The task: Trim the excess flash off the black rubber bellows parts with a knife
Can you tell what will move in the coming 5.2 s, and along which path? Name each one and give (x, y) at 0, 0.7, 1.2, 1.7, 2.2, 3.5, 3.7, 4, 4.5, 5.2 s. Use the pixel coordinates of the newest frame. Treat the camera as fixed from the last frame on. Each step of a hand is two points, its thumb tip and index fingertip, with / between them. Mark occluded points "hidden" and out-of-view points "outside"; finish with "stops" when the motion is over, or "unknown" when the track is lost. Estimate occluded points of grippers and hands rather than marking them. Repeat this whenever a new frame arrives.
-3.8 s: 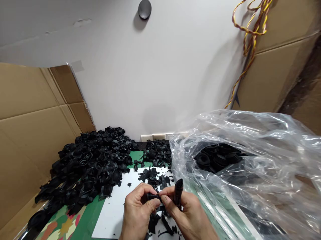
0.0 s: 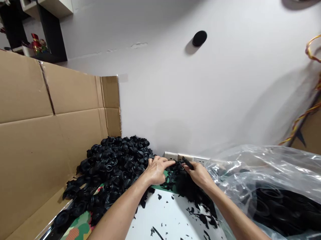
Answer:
black-handled trimming knife: (188, 163) (175, 194) (180, 183) (185, 174) (198, 168) (184, 209) (181, 223) (183, 230) (178, 234) (195, 201)
cluster of rubber bellows joined by flash: (145, 173) (131, 182) (159, 188) (174, 202) (180, 192) (164, 212) (165, 214) (170, 213) (169, 215) (176, 227)
left hand: (164, 174)/(174, 164) (123, 173)/(127, 169) (149, 175)/(144, 175) (156, 176)/(156, 169) (165, 191)/(164, 181) (155, 200)/(163, 216) (163, 211)/(168, 219) (174, 224)/(174, 236) (179, 235)/outside (166, 224)/outside
right hand: (183, 166)/(182, 162) (168, 195)/(174, 206) (168, 183)/(166, 178) (178, 187)/(171, 178) (191, 179)/(182, 170) (175, 210)/(177, 220) (174, 225)/(181, 238) (179, 229)/outside outside (194, 202)/(195, 209)

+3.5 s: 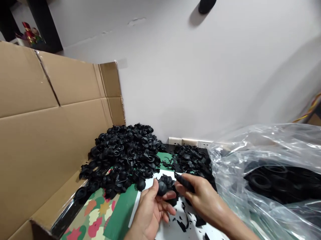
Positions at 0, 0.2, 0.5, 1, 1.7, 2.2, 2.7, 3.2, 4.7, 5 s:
black-handled trimming knife: (184, 182) (182, 193) (184, 198) (179, 202) (195, 176) (185, 193) (179, 192) (192, 182) (205, 192) (192, 188)
cluster of rubber bellows joined by flash: (167, 186) (168, 187) (172, 187) (172, 188) (178, 197) (172, 183) (171, 183) (174, 189) (189, 192) (186, 187)
left hand: (158, 176)/(165, 188) (165, 184)/(170, 191) (175, 194)/(176, 203) (179, 202)/(176, 212) (168, 194)/(169, 207) (165, 183)/(170, 188) (171, 189)/(171, 189) (158, 182)/(160, 186) (182, 206)/(184, 207) (184, 202)/(189, 207)
right hand: (176, 183)/(177, 190) (175, 194)/(182, 204) (180, 198)/(182, 206) (186, 207)/(184, 210) (194, 177)/(195, 183) (179, 190)/(178, 196) (181, 195)/(180, 194) (185, 179)/(186, 189) (192, 192)/(200, 204) (181, 189)/(185, 197)

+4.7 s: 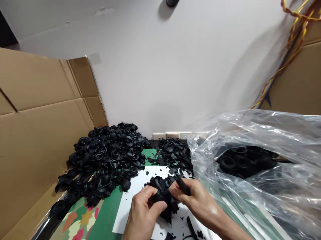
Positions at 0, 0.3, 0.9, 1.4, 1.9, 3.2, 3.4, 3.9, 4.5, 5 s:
black-handled trimming knife: (183, 185) (172, 184) (162, 177) (177, 171) (171, 193) (185, 176) (187, 174) (190, 180) (183, 185) (173, 195)
black rubber bellows: (160, 196) (159, 196) (156, 192) (153, 196) (154, 197) (144, 192) (146, 194) (148, 195) (152, 195) (153, 198)
cluster of rubber bellows joined by flash: (165, 190) (162, 185) (152, 185) (159, 191) (156, 189) stops
left hand: (163, 203)/(164, 205) (165, 199)/(168, 203) (159, 201)/(166, 209) (156, 202)/(157, 198) (161, 205)/(152, 189) (150, 199)/(144, 182) (152, 203)/(146, 183) (154, 203)/(147, 186) (152, 198)/(150, 184) (151, 196)/(153, 187)
right hand: (171, 188)/(178, 198) (161, 187)/(165, 194) (162, 175)/(165, 180) (169, 172)/(171, 178) (162, 198)/(162, 199) (178, 176)/(182, 183) (178, 174)/(180, 180) (179, 171)/(174, 182) (167, 184)/(166, 196) (157, 202)/(158, 211)

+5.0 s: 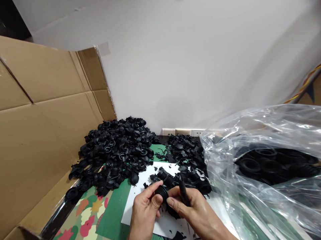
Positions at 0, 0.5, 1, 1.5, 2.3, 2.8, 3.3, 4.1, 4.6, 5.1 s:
black-handled trimming knife: (184, 193) (186, 193) (188, 189) (186, 189) (202, 193) (195, 194) (195, 216) (194, 183) (183, 197) (186, 189)
black rubber bellows: (161, 193) (164, 196) (165, 196) (164, 198) (158, 202) (158, 202) (158, 203) (157, 201) (163, 201) (163, 198)
left hand: (160, 192)/(161, 182) (169, 202)/(162, 181) (166, 200)/(162, 188) (165, 201)/(161, 194) (163, 204)/(162, 198) (165, 206)/(164, 200) (164, 205)/(164, 202) (160, 208)/(159, 200) (157, 188)/(164, 196) (168, 207)/(164, 188)
right hand: (167, 198)/(167, 207) (169, 199)/(171, 205) (170, 193)/(176, 205) (168, 195)/(175, 207) (182, 191)/(178, 186) (175, 197)/(174, 196) (171, 209)/(167, 211) (179, 185)/(179, 192) (167, 202)/(167, 209) (168, 198)/(170, 203)

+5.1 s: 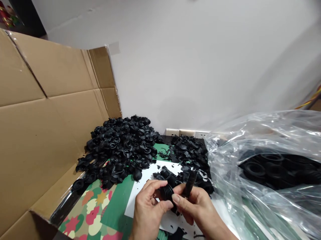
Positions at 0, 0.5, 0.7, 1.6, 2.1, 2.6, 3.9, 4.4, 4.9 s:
black-handled trimming knife: (189, 185) (189, 184) (189, 183) (187, 182) (203, 187) (201, 189) (200, 194) (205, 212) (201, 193)
black rubber bellows: (167, 193) (166, 191) (166, 191) (165, 195) (160, 196) (161, 197) (161, 200) (169, 213) (161, 204)
left hand: (171, 202)/(168, 183) (167, 198)/(162, 183) (167, 197)/(161, 185) (171, 196)/(167, 192) (165, 197)/(163, 195) (166, 202)/(167, 197) (166, 206)/(166, 198) (171, 215)/(171, 210) (164, 210)/(165, 200)
right hand: (172, 192)/(173, 198) (172, 191)/(174, 198) (172, 191)/(174, 199) (172, 189)/(177, 201) (185, 187)/(180, 185) (181, 192)/(178, 191) (179, 195)/(176, 195) (186, 193)/(179, 192) (180, 195)/(179, 194)

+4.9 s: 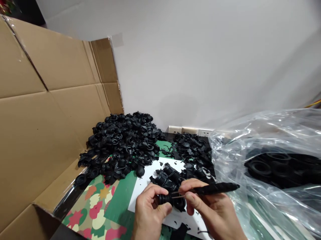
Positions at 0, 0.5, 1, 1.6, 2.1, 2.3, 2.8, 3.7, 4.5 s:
black-handled trimming knife: (208, 190) (204, 197) (217, 190) (207, 200) (224, 189) (216, 190) (207, 201) (204, 192) (209, 194)
black rubber bellows: (165, 199) (163, 200) (165, 202) (165, 202) (168, 205) (167, 203) (166, 205) (163, 198) (170, 196)
left hand: (168, 206)/(169, 196) (172, 205)/(171, 197) (169, 208)/(170, 200) (174, 206)/(174, 201) (171, 212)/(174, 205) (170, 208)/(172, 202) (173, 205)/(175, 205) (167, 198)/(170, 199) (174, 207)/(176, 190)
right hand: (187, 191)/(184, 190) (182, 200)/(179, 200) (191, 187)/(188, 186) (184, 203)/(180, 201) (197, 182)/(194, 181) (191, 190)/(189, 189) (186, 205)/(182, 203) (187, 196)/(185, 206) (189, 195)/(185, 196)

